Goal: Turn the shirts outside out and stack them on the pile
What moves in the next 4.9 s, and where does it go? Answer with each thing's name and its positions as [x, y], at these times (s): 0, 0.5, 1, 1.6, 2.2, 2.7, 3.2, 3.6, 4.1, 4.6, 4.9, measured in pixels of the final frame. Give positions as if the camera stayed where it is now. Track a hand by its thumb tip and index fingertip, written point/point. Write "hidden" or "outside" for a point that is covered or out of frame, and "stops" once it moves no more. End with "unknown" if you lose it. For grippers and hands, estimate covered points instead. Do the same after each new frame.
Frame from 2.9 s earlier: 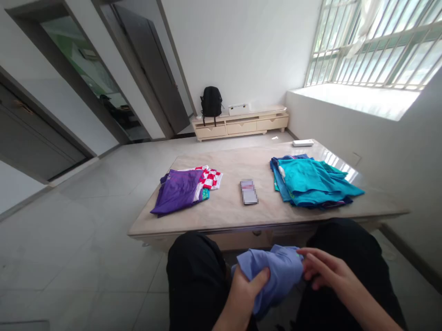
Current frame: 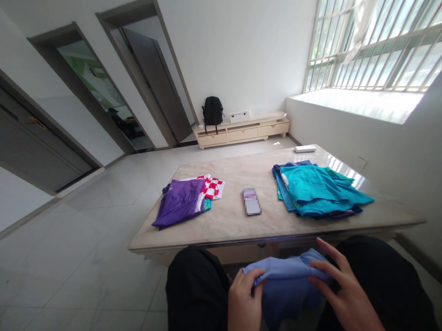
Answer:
light blue shirt: [285, 283] [325, 267] [315, 191] [313, 186] [309, 183] stops
purple shirt with pink trim: [180, 202] [180, 202] [180, 202] [180, 202] [180, 198] [184, 196] [265, 258] [269, 255] [268, 252] [269, 260] [259, 240]
left hand: [268, 277]/[265, 271] [245, 246]/[248, 243] [215, 224]/[217, 227] [206, 216]/[207, 216] [194, 205]/[194, 207] [203, 198]/[201, 197] [262, 229]/[266, 227] [263, 242]/[264, 228] [259, 231]/[260, 230] [255, 249]/[259, 255] [253, 227]/[251, 229]
right hand: [310, 275]/[307, 267] [339, 230]/[337, 219] [308, 153]/[310, 151] [289, 191]/[290, 183] [289, 182]/[288, 178] [272, 192]/[270, 193] [255, 232]/[249, 242] [256, 240]/[250, 239] [258, 240]/[255, 245] [259, 221]/[264, 230] [258, 228]/[257, 234]

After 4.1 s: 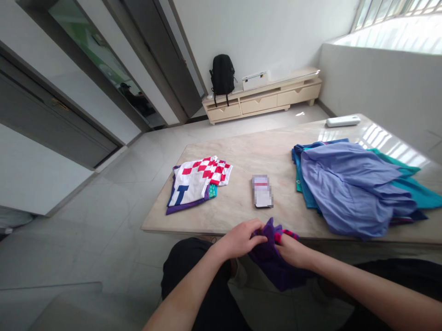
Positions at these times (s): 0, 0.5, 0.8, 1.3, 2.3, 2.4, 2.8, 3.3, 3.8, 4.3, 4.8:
purple shirt with pink trim: [276, 259] [277, 264] [266, 242] [274, 249] [271, 267] [268, 270] [261, 249] [254, 246] [254, 226] [273, 239] [265, 221]
left hand: [267, 239]/[268, 237] [257, 281]/[263, 280] [259, 232]/[257, 231] [263, 238]/[262, 240] [232, 210]/[234, 214] [235, 215]/[235, 220] [251, 233]/[247, 235] [222, 203]/[224, 205] [200, 194]/[203, 188] [231, 225]/[236, 212] [212, 201]/[213, 195]
right hand: [266, 246]/[261, 250] [268, 221]/[274, 231] [266, 232]/[265, 236] [264, 243]/[274, 247] [291, 264]/[290, 261] [277, 253]/[282, 251] [267, 248]/[272, 257] [284, 263]/[284, 262] [295, 235]/[300, 234] [323, 235]/[314, 230] [319, 214]/[318, 216]

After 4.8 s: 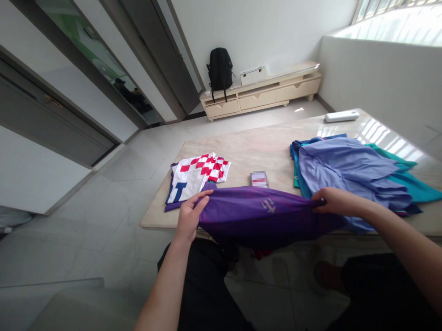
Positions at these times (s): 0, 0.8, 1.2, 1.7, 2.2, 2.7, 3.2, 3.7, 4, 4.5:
purple shirt with pink trim: [262, 217] [292, 278] [282, 252] [268, 240] [274, 238] [270, 240] [267, 240] [265, 240] [262, 236] [251, 236]
left hand: [209, 197]/[210, 192] [235, 280]/[252, 260] [269, 235]/[275, 233] [268, 227]/[268, 223] [269, 223]/[265, 221] [266, 222]/[264, 222] [264, 220]/[259, 220] [264, 220]/[260, 220] [253, 215]/[246, 214] [225, 216]/[218, 214]
right hand: [316, 209]/[316, 211] [348, 237]/[343, 240] [291, 207]/[287, 217] [271, 219]/[268, 207] [271, 222]/[269, 218] [268, 225]/[268, 221] [269, 227]/[270, 222] [269, 240]/[272, 242] [271, 248]/[278, 250] [271, 247]/[278, 243]

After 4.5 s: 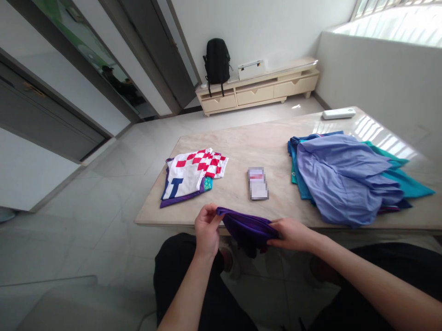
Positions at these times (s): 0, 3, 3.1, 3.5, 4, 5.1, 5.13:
purple shirt with pink trim: [249, 231] [345, 156] [345, 170] stops
red and white checkered shirt: [193, 171] [193, 171] [193, 171] [193, 171] [189, 171] [292, 274] [292, 276]
left hand: [224, 211]/[217, 210] [308, 153]/[313, 148] [301, 194]/[310, 186] [238, 200]/[240, 197] [198, 185]/[195, 185] [288, 295]/[285, 295] [285, 288]/[283, 289]
right hand: [269, 241]/[275, 238] [405, 153]/[401, 156] [404, 197]/[396, 199] [355, 209]/[346, 209] [279, 286]/[271, 281] [287, 256]/[287, 256] [287, 256]/[287, 256]

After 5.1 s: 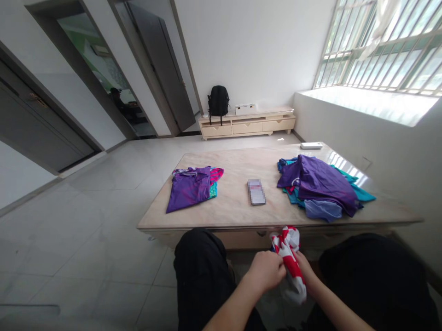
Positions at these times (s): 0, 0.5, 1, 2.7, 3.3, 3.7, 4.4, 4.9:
red and white checkered shirt: [290, 261] [284, 262] [279, 262] [280, 258] [292, 264] [301, 271] [315, 288] [308, 258]
left hand: [285, 267]/[284, 272] [280, 255]/[276, 257] [255, 232]/[268, 229] [202, 241]/[207, 229] [211, 246]/[210, 238] [229, 248]/[232, 250] [250, 284]/[254, 266] [226, 252]/[228, 248]

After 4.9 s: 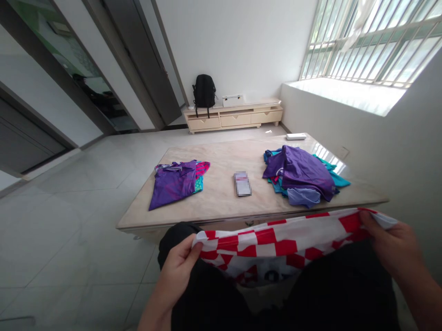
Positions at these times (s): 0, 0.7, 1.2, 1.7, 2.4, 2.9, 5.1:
red and white checkered shirt: [283, 244] [280, 264] [280, 274] [283, 285] [273, 290] [272, 295] [313, 217]
left hand: [203, 246]/[206, 242] [285, 245]/[275, 246] [271, 246]/[269, 248] [268, 248]/[262, 248] [285, 267]/[270, 251] [287, 276]/[273, 251] [269, 166]/[274, 165]
right hand: [355, 212]/[358, 219] [282, 252]/[282, 247] [295, 248]/[286, 248] [311, 264]/[295, 267] [280, 259]/[280, 259] [282, 272]/[278, 258] [405, 172]/[401, 161]

